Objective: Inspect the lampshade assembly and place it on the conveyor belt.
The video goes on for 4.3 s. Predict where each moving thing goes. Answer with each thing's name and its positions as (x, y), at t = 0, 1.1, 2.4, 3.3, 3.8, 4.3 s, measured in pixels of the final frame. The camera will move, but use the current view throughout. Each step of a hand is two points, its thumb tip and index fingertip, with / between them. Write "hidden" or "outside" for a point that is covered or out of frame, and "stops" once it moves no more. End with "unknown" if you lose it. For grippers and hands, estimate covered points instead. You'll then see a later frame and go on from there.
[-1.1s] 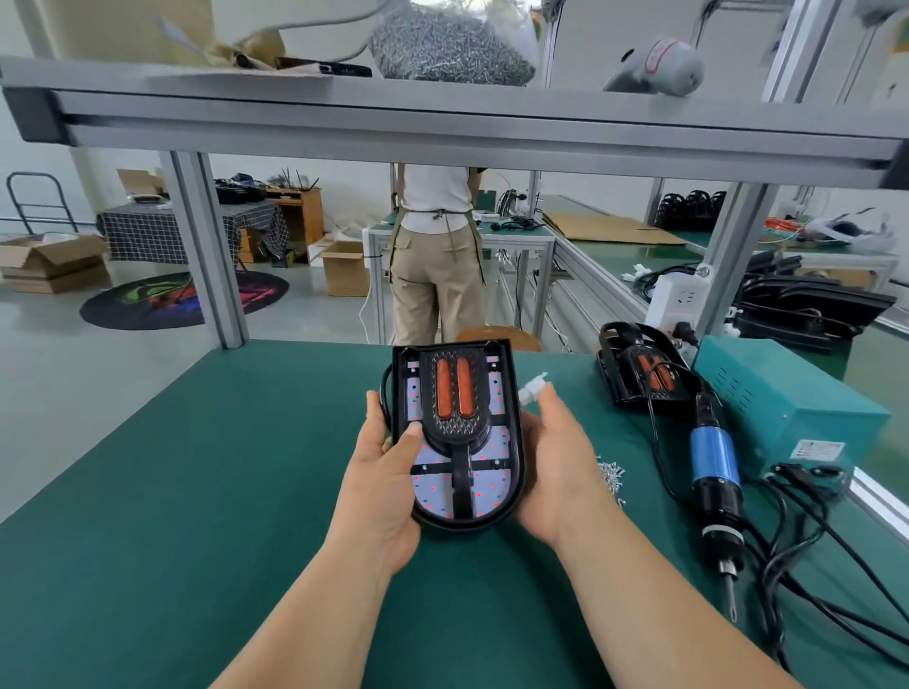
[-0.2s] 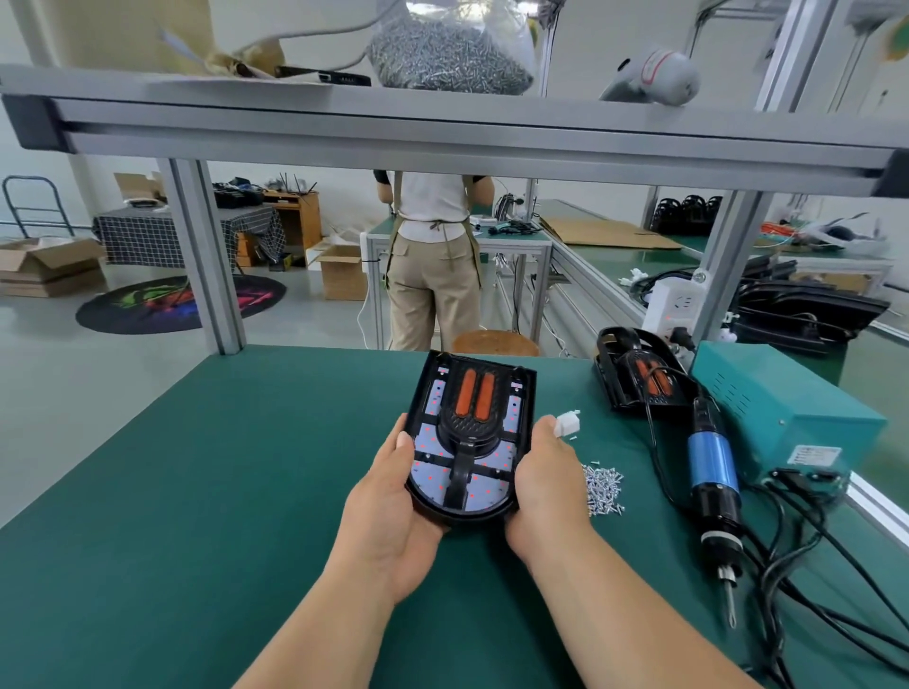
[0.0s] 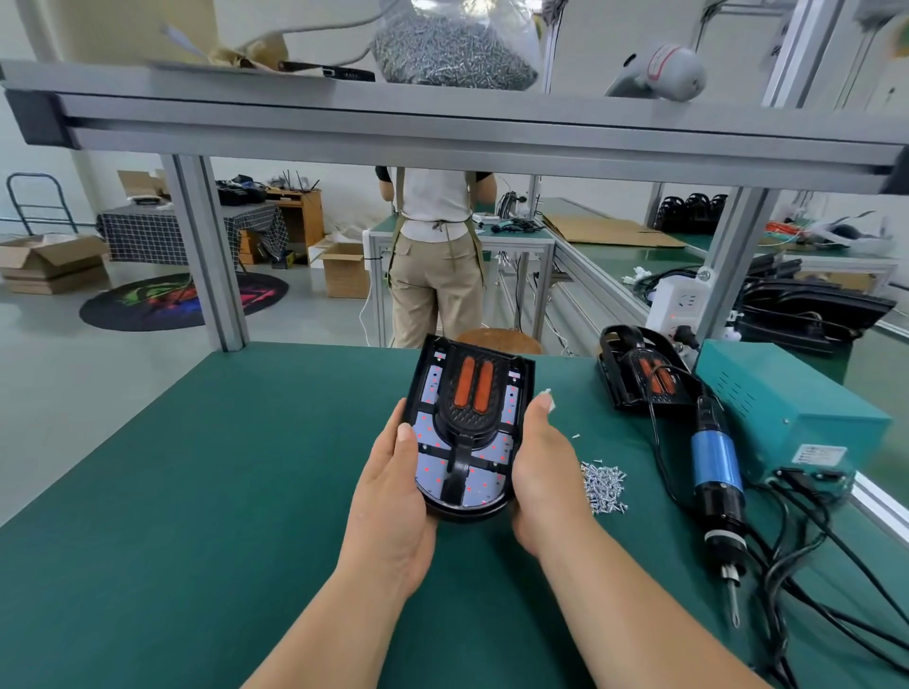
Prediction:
black lampshade assembly with LED panel and orange strips: (467, 425) (619, 414) hidden hidden hidden hidden
left hand: (411, 426)/(432, 398) (543, 389)/(611, 399) unknown
right hand: (537, 394)/(482, 417) (681, 384)/(644, 396) unknown

